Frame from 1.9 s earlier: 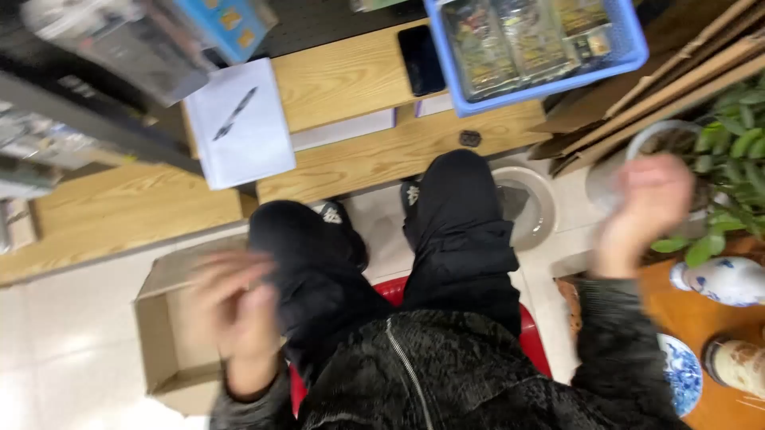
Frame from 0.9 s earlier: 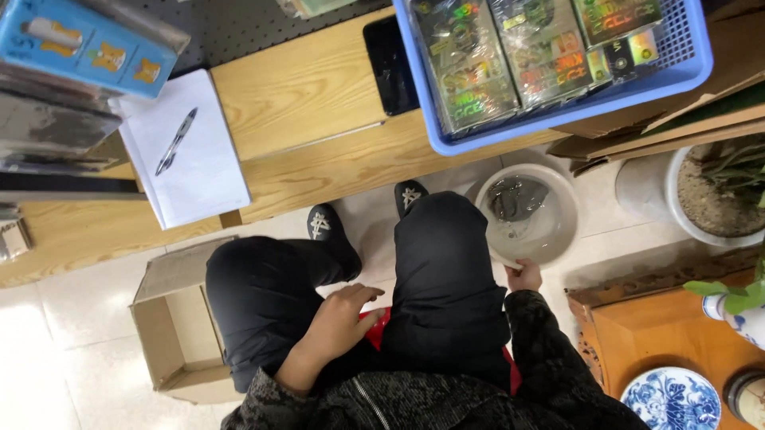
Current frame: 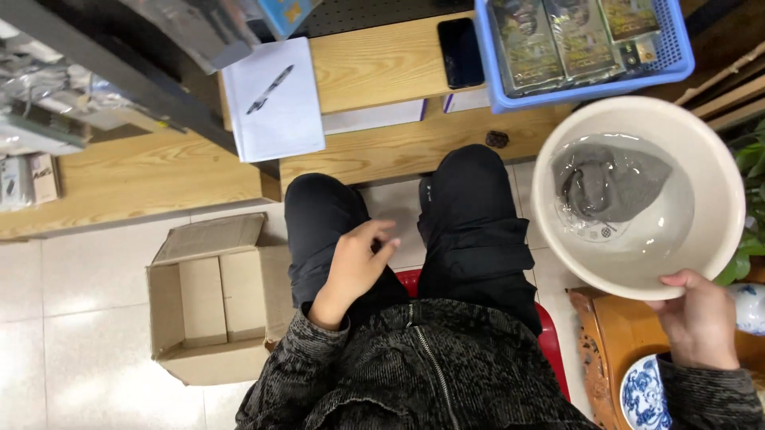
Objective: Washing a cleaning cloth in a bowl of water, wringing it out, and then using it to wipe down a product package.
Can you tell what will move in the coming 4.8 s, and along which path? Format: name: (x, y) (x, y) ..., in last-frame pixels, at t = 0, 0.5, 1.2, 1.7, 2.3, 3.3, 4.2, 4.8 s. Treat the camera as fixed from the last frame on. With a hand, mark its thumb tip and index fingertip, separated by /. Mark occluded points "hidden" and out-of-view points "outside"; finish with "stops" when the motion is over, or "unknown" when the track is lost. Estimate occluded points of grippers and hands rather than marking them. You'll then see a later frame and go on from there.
white plastic basin: (638, 197) (461, 173) (398, 199) stops
gray cleaning cloth: (610, 183) (447, 156) (395, 191) stops
left hand: (396, 242)/(394, 226) (317, 190)/(318, 172) (330, 165)/(332, 148) (337, 169)/(339, 151) (552, 329)/(526, 283) outside/(559, 424) (486, 277)/(481, 250) (480, 284)/(480, 282)
right hand: (663, 279)/(685, 243) (510, 224)/(521, 209) (435, 246)/(447, 236) (470, 229)/(468, 237) (395, 115)/(416, 135) (406, 115)/(414, 133) (400, 121)/(414, 132) (421, 114)/(434, 133)

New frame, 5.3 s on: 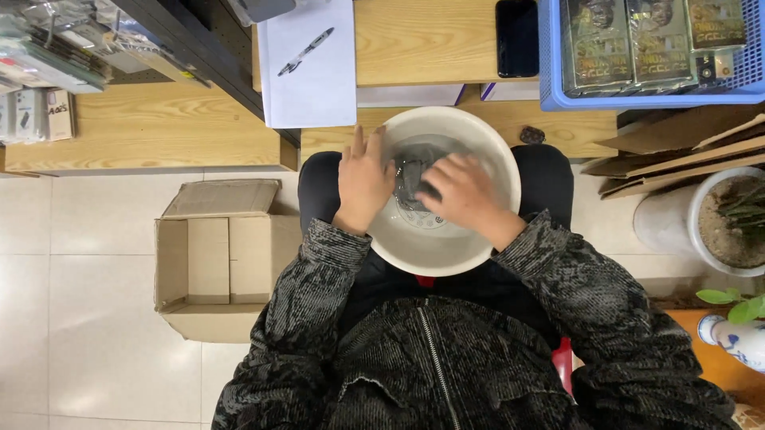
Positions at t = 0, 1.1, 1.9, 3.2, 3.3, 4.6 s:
gray cleaning cloth: (417, 177) (426, 191) (426, 187) (439, 194) (435, 193) (429, 200)
left hand: (387, 164)/(380, 130) (375, 162)/(385, 138) (408, 172)/(411, 169) (437, 164)/(442, 176) (428, 163)/(428, 172) (422, 158)/(433, 166)
right hand: (421, 192)/(424, 179) (429, 209)/(426, 189) (440, 191)/(443, 171) (446, 146)/(438, 154) (434, 155)/(437, 166) (431, 157)/(425, 175)

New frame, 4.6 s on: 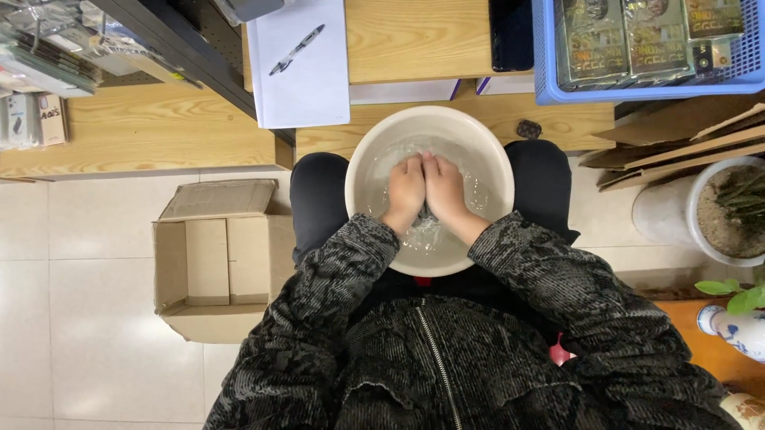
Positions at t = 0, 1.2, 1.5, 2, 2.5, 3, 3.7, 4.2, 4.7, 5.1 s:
gray cleaning cloth: (424, 197) (431, 169) (427, 168) (422, 180) (418, 191) (431, 190) (424, 175) (429, 180) (423, 195) (419, 195)
left hand: (416, 155)/(428, 163) (411, 153)/(396, 154) (401, 154)/(397, 164) (403, 175)/(392, 177) (413, 143)/(418, 157) (428, 159)/(432, 173) (404, 166)/(395, 161) (419, 153)/(416, 168) (419, 156)/(425, 164) (411, 155)/(418, 162)
right hand: (425, 153)/(420, 171) (453, 157)/(450, 146) (443, 159)/(440, 146) (431, 171)/(445, 174) (421, 157)/(416, 171) (434, 151)/(426, 164) (436, 170)/(446, 164) (438, 141)/(432, 151) (425, 152)/(416, 170) (416, 164)/(415, 187)

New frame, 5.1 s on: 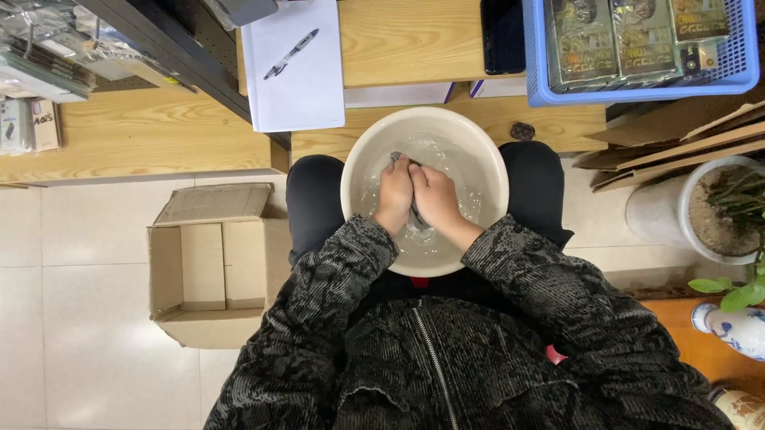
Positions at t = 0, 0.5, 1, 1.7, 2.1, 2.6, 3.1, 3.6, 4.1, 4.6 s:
gray cleaning cloth: (414, 196) (423, 196) (430, 175) (410, 187) (424, 213) (429, 189) (415, 195) (424, 205) (420, 202) (419, 194)
left hand: (405, 156)/(412, 163) (400, 179)/(396, 183) (412, 173)/(394, 161) (408, 148)/(404, 144) (408, 178)/(392, 159) (397, 182)/(388, 179) (402, 155)/(412, 163) (420, 157)/(432, 170) (409, 179)/(396, 163) (391, 193)/(389, 185)
right hand: (410, 165)/(409, 188) (433, 176)/(440, 170) (442, 138)/(442, 143) (415, 229)/(403, 230) (436, 178)/(445, 160) (456, 147)/(453, 154) (411, 171)/(406, 180) (428, 149)/(421, 161) (431, 184)/(426, 177) (440, 175)/(448, 185)

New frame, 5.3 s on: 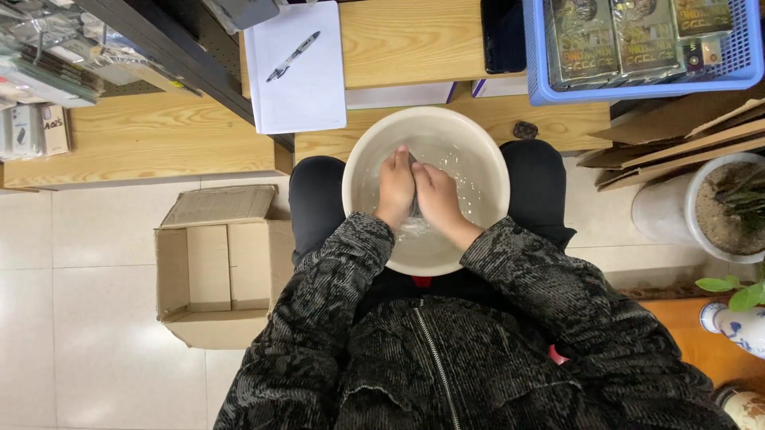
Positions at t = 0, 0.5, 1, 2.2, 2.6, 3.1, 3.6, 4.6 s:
gray cleaning cloth: (414, 191) (431, 199) (428, 188) (419, 196) (419, 196) (426, 193) (424, 188) (417, 193)
left hand: (400, 150)/(414, 160) (423, 164)/(435, 178) (429, 179)/(417, 174) (407, 153)/(415, 155) (404, 157)/(416, 159) (420, 154)/(422, 159) (411, 163)/(410, 161) (404, 150)/(414, 156)
right hand: (416, 165)/(410, 183) (433, 154)/(420, 157) (431, 171)/(439, 163) (416, 160)/(413, 185) (417, 159)/(411, 178) (425, 145)/(419, 161) (421, 160)/(427, 169) (414, 158)/(416, 176)

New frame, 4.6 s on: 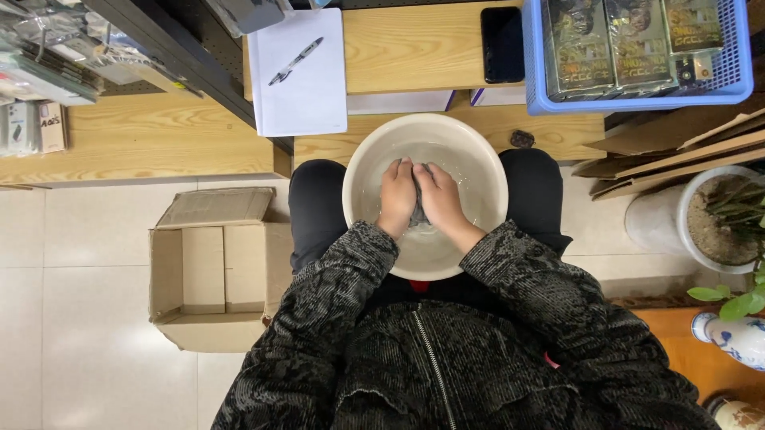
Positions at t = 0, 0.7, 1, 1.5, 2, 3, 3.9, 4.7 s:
gray cleaning cloth: (417, 198) (421, 197) (421, 196) (415, 202) (422, 191) (421, 197) (429, 207) (440, 166)
left hand: (405, 156)/(414, 162) (411, 177)/(403, 178) (400, 178)/(392, 182) (405, 159)/(417, 166) (416, 170)/(405, 162) (403, 184)/(397, 177) (415, 214)/(414, 187) (415, 182)/(417, 169)
right hand: (415, 164)/(416, 182) (430, 181)/(435, 177) (431, 169)/(441, 168) (411, 163)/(410, 182) (422, 167)/(431, 173) (431, 199)/(432, 194) (432, 203)/(429, 198) (499, 146)/(493, 145)

